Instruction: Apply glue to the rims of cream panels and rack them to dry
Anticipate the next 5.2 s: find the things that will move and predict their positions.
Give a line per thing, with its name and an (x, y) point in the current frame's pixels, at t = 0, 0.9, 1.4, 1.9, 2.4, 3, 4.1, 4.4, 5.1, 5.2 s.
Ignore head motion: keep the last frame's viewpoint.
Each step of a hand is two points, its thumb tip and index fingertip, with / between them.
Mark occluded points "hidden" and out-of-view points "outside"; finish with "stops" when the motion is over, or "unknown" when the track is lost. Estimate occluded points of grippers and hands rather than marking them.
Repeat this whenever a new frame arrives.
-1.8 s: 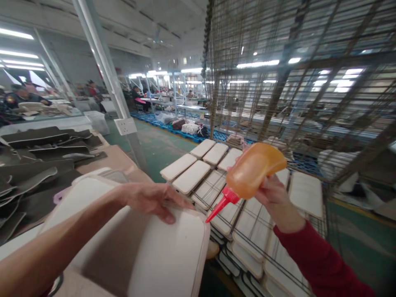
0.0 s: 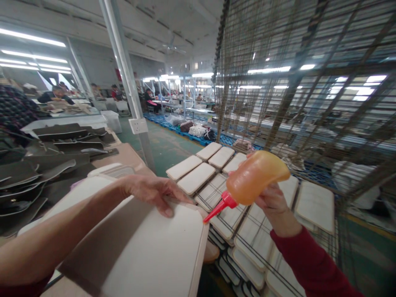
amber glue bottle with red nozzle: (254, 178) (245, 179) (243, 185) (244, 190) (249, 189) (243, 180) (228, 180) (230, 182) (232, 191) (232, 192)
cream rounded panel: (145, 252) (134, 237) (128, 233) (132, 230) (135, 225) (158, 216) (157, 223) (157, 223) (163, 220) (164, 218)
left hand: (173, 222)/(197, 216) (169, 199)/(188, 193) (162, 196)/(183, 189) (162, 192)/(181, 184) (158, 184)/(173, 172) (163, 180)/(170, 168) (164, 178)/(169, 169) (165, 176)/(170, 169) (167, 169)/(171, 164) (166, 168)/(170, 164)
right hand: (260, 189)/(252, 158) (251, 187)/(245, 162) (246, 193)/(241, 165) (247, 198)/(244, 170) (248, 196)/(251, 171) (242, 184)/(251, 173) (230, 186)/(236, 173) (230, 189)/(235, 170) (232, 198)/(233, 177) (234, 201)/(234, 177)

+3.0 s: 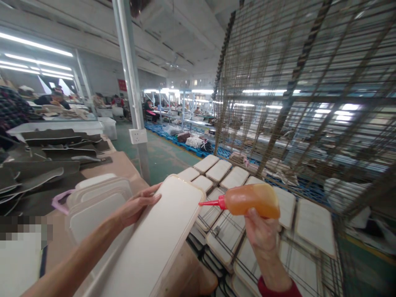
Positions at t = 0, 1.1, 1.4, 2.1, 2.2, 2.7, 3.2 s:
amber glue bottle with red nozzle: (249, 200) (234, 200) (236, 203) (240, 214) (240, 215) (242, 224) (241, 229)
cream rounded panel: (155, 239) (153, 248) (152, 248) (159, 243) (159, 241) (162, 232) (162, 227)
left hand: (163, 197)/(170, 183) (164, 195)/(168, 184) (165, 192)/(169, 183) (167, 184)/(170, 178) (166, 183)/(170, 178) (165, 181)/(168, 177) (162, 180)/(166, 176)
right hand: (248, 205)/(256, 193) (236, 208)/(242, 193) (236, 211)/(240, 190) (241, 223)/(239, 198) (243, 226)/(240, 197) (244, 234)/(241, 200) (244, 239)/(243, 203)

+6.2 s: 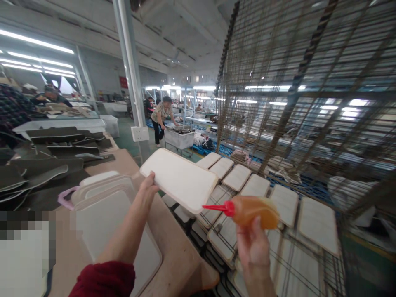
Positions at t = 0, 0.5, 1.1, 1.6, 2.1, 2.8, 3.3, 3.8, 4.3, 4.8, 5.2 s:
amber glue bottle with red nozzle: (252, 212) (217, 215) (210, 221) (228, 237) (264, 196) (267, 202) (269, 206) (271, 208) (269, 207) (263, 206) (259, 205)
cream rounded panel: (179, 179) (188, 194) (184, 202) (167, 211) (150, 225) (144, 230) (143, 229) (150, 227) (159, 228) (167, 228) (168, 228)
left hand: (154, 173)/(153, 169) (167, 192)/(169, 185) (180, 194)/(178, 175) (178, 188)/(185, 184) (167, 198)/(180, 188) (164, 200)/(179, 192) (161, 200)/(178, 191) (163, 197)/(177, 187) (166, 202)/(178, 189) (170, 202)/(178, 189) (172, 201)/(178, 189)
right hand: (256, 216)/(256, 205) (226, 215)/(218, 207) (219, 222)/(212, 217) (237, 235)/(230, 231) (269, 200)/(268, 184) (270, 211)/(270, 190) (271, 213)/(276, 194) (270, 212)/(283, 196) (267, 210)/(280, 198) (262, 210)/(272, 201) (258, 209)/(268, 201)

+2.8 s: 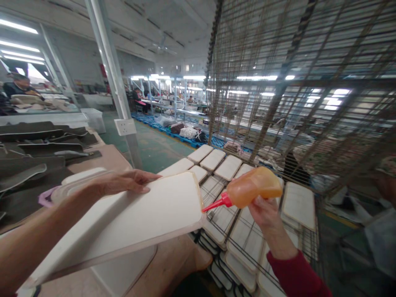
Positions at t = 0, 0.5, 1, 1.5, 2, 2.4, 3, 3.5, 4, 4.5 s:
amber glue bottle with red nozzle: (252, 187) (254, 191) (255, 192) (254, 191) (249, 191) (245, 190) (240, 191) (236, 192) (232, 194) (231, 197)
cream rounded panel: (131, 223) (130, 222) (138, 220) (148, 220) (157, 219) (158, 219) (161, 218) (161, 220) (160, 220) (162, 213)
left hand: (150, 192)/(168, 184) (148, 193)/(166, 182) (150, 190)/(166, 179) (154, 194)/(167, 181) (159, 194)/(168, 181) (160, 193)/(168, 181) (162, 190)/(166, 178) (161, 187)/(165, 176) (162, 182)/(168, 172) (163, 178)/(169, 170)
right hand: (254, 195)/(256, 176) (255, 197)/(261, 180) (254, 196)/(267, 181) (252, 195)/(264, 183) (247, 194)/(257, 186) (244, 194)/(253, 186) (238, 193)/(244, 186) (235, 196)/(241, 189) (230, 198)/(233, 190) (228, 201)/(235, 185)

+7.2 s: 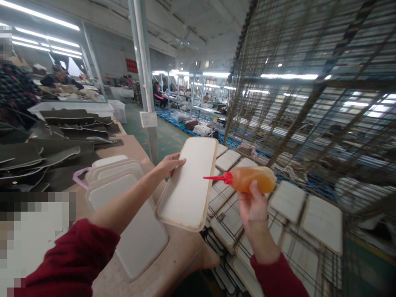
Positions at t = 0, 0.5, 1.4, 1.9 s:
amber glue bottle with red nozzle: (251, 180) (248, 177) (219, 210) hidden
cream rounded panel: (189, 183) (192, 199) (185, 200) (186, 204)
left hand: (190, 161)/(184, 154) (194, 174)/(198, 160) (189, 179)/(191, 166) (190, 183)/(194, 170)
right hand: (253, 180)/(254, 173) (249, 179)/(258, 172) (220, 211)/(236, 196) unknown

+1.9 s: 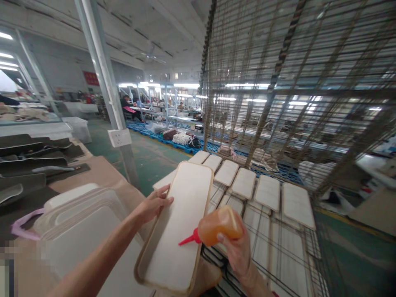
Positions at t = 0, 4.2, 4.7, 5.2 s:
amber glue bottle with red nozzle: hidden (235, 213) (224, 214) (209, 215)
cream rounded panel: (177, 224) (207, 202) stops
cream rounded panel: (90, 252) (90, 252) (114, 272) (100, 276)
left hand: (178, 200)/(180, 184) (158, 240)/(150, 238) (75, 246)/(48, 241) (82, 246)/(68, 237)

